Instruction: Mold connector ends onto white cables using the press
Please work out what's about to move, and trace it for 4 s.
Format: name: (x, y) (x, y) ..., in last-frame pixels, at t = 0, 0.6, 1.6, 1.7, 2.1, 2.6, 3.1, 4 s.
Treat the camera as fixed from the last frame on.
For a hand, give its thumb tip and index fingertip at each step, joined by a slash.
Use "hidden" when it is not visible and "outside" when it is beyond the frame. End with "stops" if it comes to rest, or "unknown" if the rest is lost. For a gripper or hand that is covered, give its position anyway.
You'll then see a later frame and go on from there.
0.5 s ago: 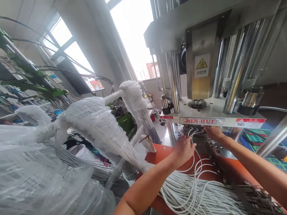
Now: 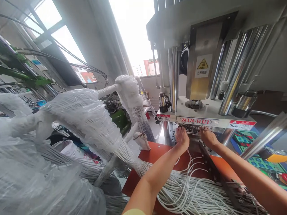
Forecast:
metal connector fixture bar: (212, 165) (212, 165) (212, 165) (212, 165) (216, 170) (207, 163) (207, 161) (215, 160)
metal connector fixture bar: (192, 128) (193, 130) (219, 151) (214, 149) (208, 148) (208, 150) stops
small bunch of white cables: (188, 152) (186, 151) (157, 142) (152, 152) stops
small bunch of white cables: (192, 170) (192, 170) (192, 170) (192, 170) (191, 181) (190, 180) (188, 177) (190, 175)
left hand: (185, 134)/(185, 131) (192, 144)/(193, 140) (179, 139)/(180, 139) (198, 157)/(203, 153) (199, 158)/(194, 150) (200, 160)/(196, 155) (193, 154)/(194, 153) (195, 155)/(197, 157)
right hand: (201, 131)/(201, 130) (202, 136)/(202, 135) (244, 164)/(243, 167) (234, 158)/(235, 161) (219, 158)/(219, 154) (207, 178)/(206, 166) (207, 177)/(208, 169) unknown

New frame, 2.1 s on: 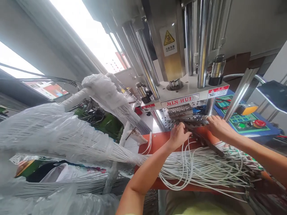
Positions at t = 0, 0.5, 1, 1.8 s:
metal connector fixture bar: (203, 139) (196, 135) (196, 134) (201, 130)
left hand: (190, 133)/(185, 128) (192, 135)/(187, 131) (185, 131)/(185, 131) (187, 132)/(189, 133)
right hand: (206, 127)/(206, 124) (200, 146)/(198, 137) (200, 146)/(199, 139) unknown

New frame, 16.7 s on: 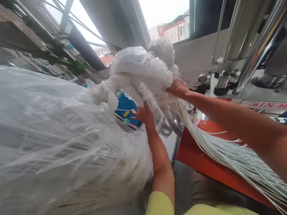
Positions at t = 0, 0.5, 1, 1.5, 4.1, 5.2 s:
metal connector fixture bar: hidden outside outside outside (286, 135) outside
large plastic-wrapped white cable bundle: (161, 84) (201, 103) stops
left hand: (146, 104)/(139, 107) (223, 165)/(233, 161) (251, 152)/(257, 146) (266, 146)/(268, 137) outside outside

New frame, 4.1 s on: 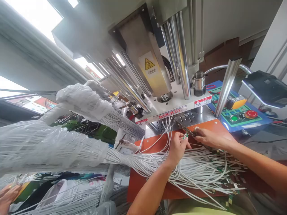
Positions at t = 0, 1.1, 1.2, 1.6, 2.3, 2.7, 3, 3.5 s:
left hand: (188, 138)/(186, 138) (193, 143)/(192, 142) (192, 143)/(191, 142) (192, 142)/(191, 141) (191, 141)/(191, 140) (187, 134)/(189, 133) (181, 130)/(180, 129) (184, 133)/(185, 134)

